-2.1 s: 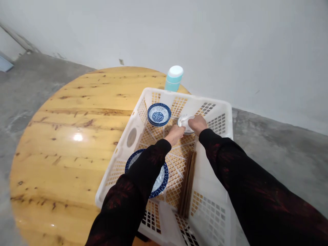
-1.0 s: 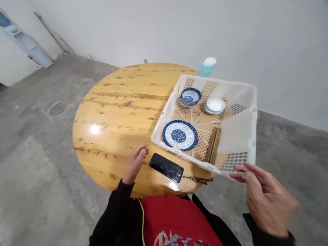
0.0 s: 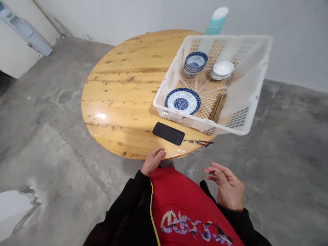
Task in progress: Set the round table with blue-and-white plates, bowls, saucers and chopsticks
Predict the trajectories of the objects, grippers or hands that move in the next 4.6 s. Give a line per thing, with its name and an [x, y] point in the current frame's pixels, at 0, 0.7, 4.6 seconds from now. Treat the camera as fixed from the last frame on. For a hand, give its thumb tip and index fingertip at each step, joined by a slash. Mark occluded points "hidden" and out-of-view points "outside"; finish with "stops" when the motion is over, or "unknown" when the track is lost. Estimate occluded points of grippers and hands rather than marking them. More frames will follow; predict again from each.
blue-and-white plate: [182, 103] [182, 103] [205, 79]
left hand: [164, 152]/[166, 151] [171, 166]/[172, 166] [186, 94]/[179, 84]
right hand: [213, 167]/[212, 166] [203, 174]/[199, 172] unknown

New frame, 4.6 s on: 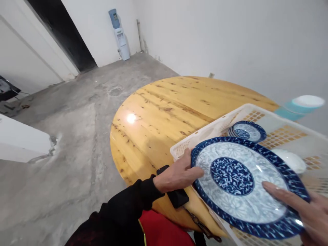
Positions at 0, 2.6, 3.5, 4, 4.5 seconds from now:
blue-and-white plate: [237, 180] [96, 119] [117, 114] [138, 108] [157, 103]
left hand: [207, 173]/[208, 155] [95, 113]/[102, 113] [119, 109]/[125, 111] [141, 103]/[144, 106] [158, 100]/[159, 101]

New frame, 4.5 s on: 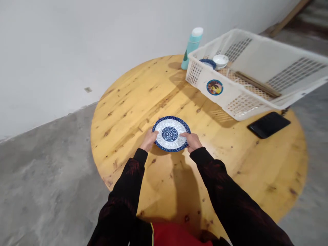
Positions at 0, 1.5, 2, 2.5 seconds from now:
blue-and-white plate: [171, 134] [162, 122] [163, 122] [170, 117]
left hand: [158, 134]/[160, 132] [150, 119]/[150, 118] unknown
right hand: [179, 135]/[180, 133] [175, 123]/[175, 123] [178, 126]/[176, 122] [187, 126]/[184, 124]

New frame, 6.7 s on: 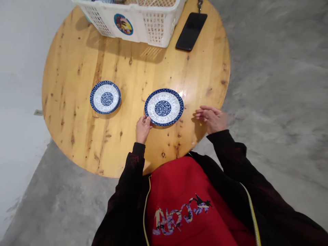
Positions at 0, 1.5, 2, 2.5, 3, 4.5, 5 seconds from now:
right hand: [201, 111]/[200, 109] [198, 119]/[199, 118] [195, 123]/[196, 121] [201, 139]/[201, 136] [175, 155]/[175, 151] [140, 195]/[138, 194] [141, 180]/[141, 179]

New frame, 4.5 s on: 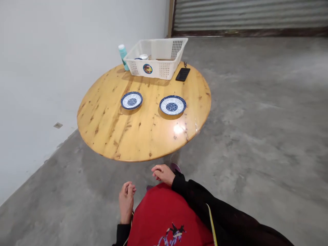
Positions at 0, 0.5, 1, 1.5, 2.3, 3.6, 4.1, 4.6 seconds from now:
blue-and-white plate: [132, 100] [132, 100] [132, 100] [132, 100] [134, 102] [125, 114] [125, 126] [127, 126]
left hand: [133, 182]/[133, 183] [126, 184]/[128, 185] [108, 160]/[110, 163] [113, 144]/[115, 147] [121, 104]/[121, 106] [114, 113]/[114, 114] [115, 123]/[115, 124] [117, 123]/[117, 124]
right hand: [155, 173]/[152, 172] [156, 156]/[156, 156] [167, 121]/[168, 121] [164, 120]/[164, 120] [141, 106]/[141, 106] [131, 119]/[134, 118] [129, 132]/[132, 131] [132, 133]/[135, 132]

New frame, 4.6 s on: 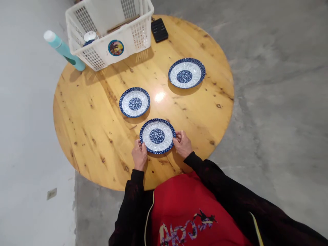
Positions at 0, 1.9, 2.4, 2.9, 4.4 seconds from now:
right hand: [172, 139]/[175, 135] [200, 144]/[201, 144] [192, 143]/[193, 143] [191, 146]/[192, 145] [224, 185]/[223, 180]

